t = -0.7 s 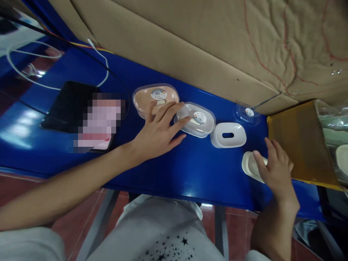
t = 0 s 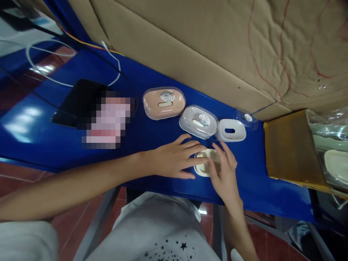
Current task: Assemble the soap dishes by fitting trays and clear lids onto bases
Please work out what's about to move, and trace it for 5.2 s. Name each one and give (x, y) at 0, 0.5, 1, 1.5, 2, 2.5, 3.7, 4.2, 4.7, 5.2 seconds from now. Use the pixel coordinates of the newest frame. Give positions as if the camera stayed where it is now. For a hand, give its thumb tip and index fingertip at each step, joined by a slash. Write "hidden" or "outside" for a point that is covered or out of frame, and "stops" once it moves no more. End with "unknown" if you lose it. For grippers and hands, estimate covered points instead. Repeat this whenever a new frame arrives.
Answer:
grey slotted soap tray: (231, 130) (231, 131) (230, 134) (232, 137) (215, 147) (211, 150) stops
cream soap dish base: (209, 163) (211, 162) (207, 152) (207, 151) (204, 154) hidden hidden hidden hidden hidden
left hand: (194, 175)/(207, 161) (194, 175)/(203, 158) (192, 161)/(201, 143) (193, 158)/(201, 142) (193, 158)/(201, 135) (190, 159)/(205, 137) stops
right hand: (210, 161)/(214, 144) (226, 144)/(229, 127) (225, 147)/(236, 126) (228, 151)/(240, 129) (219, 164)/(222, 142) (212, 169)/(215, 141) stops

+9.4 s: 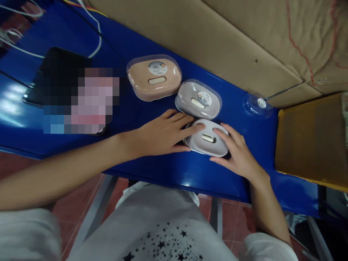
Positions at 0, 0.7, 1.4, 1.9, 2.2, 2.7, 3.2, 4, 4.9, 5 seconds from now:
peach slotted soap tray: (155, 80) (155, 80) (155, 80) (155, 80) (155, 80) (155, 80) (155, 80) (161, 75) (186, 123) (187, 124)
clear lid with sticker: (155, 72) (155, 72) (155, 72) (155, 72) (155, 72) (155, 72) (155, 72) (158, 67) (186, 122) (188, 122)
grey slotted soap tray: (208, 138) (208, 137) (218, 135) (216, 134) (213, 133) (210, 132) (208, 134) (235, 122) (282, 158) (291, 175)
left hand: (190, 146)/(203, 127) (188, 143)/(203, 126) (178, 108)/(183, 79) (175, 103)/(181, 81) (190, 128)/(196, 107) (191, 144)/(203, 121) (190, 147)/(203, 123) (167, 95)/(169, 67) (180, 136)/(195, 112) (182, 137)/(195, 112)
right hand: (210, 158)/(214, 129) (211, 156)/(219, 126) (220, 151)/(225, 128) (218, 150)/(223, 126) (215, 151)/(220, 126) (213, 151)/(219, 124) (209, 154)/(218, 125) (226, 140)/(238, 118) (221, 122)/(221, 107) (214, 127)/(215, 110)

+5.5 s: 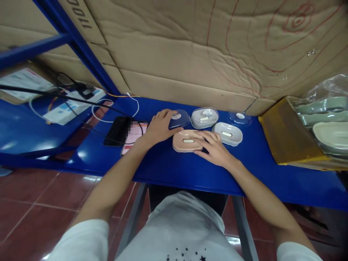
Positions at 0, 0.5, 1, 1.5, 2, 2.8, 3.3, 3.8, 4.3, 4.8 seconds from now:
peach slotted soap tray: (188, 141) (188, 143) (189, 145) (197, 136) (185, 126) (186, 131) (183, 126) stops
clear lid with sticker: (176, 118) (173, 120) (173, 122) (161, 111) stops
grey slotted soap tray: (228, 134) (228, 134) (228, 134) (228, 134) (228, 134) (228, 134) (232, 131) (233, 131) (239, 140) (234, 127)
cream soap dish base: hidden hidden hidden hidden hidden hidden hidden hidden (236, 148) (241, 154)
cream soap dish base: hidden hidden hidden (191, 154) (189, 152) (190, 154) (191, 154) (187, 146) stops
left hand: (181, 129)/(177, 114) (180, 127)/(174, 114) (182, 128)/(181, 116) (194, 145)/(195, 126) (184, 136)/(184, 119) (186, 138)/(187, 125) (190, 155)/(197, 132) (186, 148)/(192, 130) stops
right hand: (195, 151)/(191, 140) (193, 156)/(189, 142) (195, 157)/(189, 145) (201, 147)/(199, 133) (194, 153)/(189, 148) (210, 132)/(209, 127) (227, 133)/(229, 123) (228, 138)/(226, 128) (234, 145)/(232, 138) (228, 134)/(224, 128)

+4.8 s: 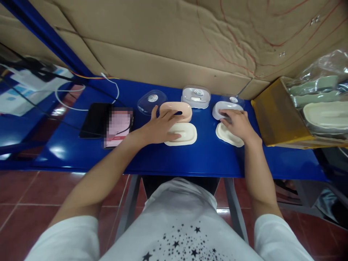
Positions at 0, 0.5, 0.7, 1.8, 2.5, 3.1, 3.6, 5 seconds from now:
grey slotted soap tray: (196, 99) (196, 99) (193, 96) (203, 118) (197, 122) (199, 118) (200, 116) (186, 107)
grey slotted soap tray: (227, 112) (229, 117) (234, 115) stops
cream soap dish base: (181, 134) (173, 133) (171, 131) (161, 126) (161, 126) (161, 126) (161, 126) (167, 129)
cream soap dish base: hidden hidden hidden hidden hidden (200, 130) (201, 140) (195, 133)
left hand: (180, 134)/(185, 116) (172, 134)/(178, 117) (169, 131)/(176, 114) (193, 128)/(193, 129) (192, 133)/(193, 119) (195, 132)/(195, 126) (198, 150)/(196, 147) (162, 135)/(164, 124)
right hand: (221, 119)/(217, 113) (221, 117)/(220, 113) (198, 107)/(196, 92) (203, 122)/(200, 118) (202, 132)/(196, 126) unknown

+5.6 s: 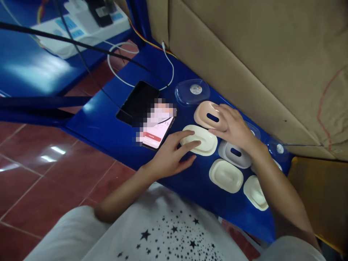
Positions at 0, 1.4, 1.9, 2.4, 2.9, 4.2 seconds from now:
peach slotted soap tray: (212, 117) (200, 140) (204, 143) stops
clear lid with sticker: (192, 91) (192, 91) (195, 99) (205, 109) (206, 141) (208, 141)
left hand: (193, 154)/(201, 144) (193, 150)/(198, 146) (197, 153)/(198, 146) (197, 153)/(201, 141) (196, 152)/(201, 135) (195, 151)/(203, 138)
right hand: (210, 130)/(210, 106) (199, 153)/(199, 129) (199, 115)/(196, 94) (207, 122)/(211, 99) (210, 157)/(213, 136) (206, 159)/(220, 141)

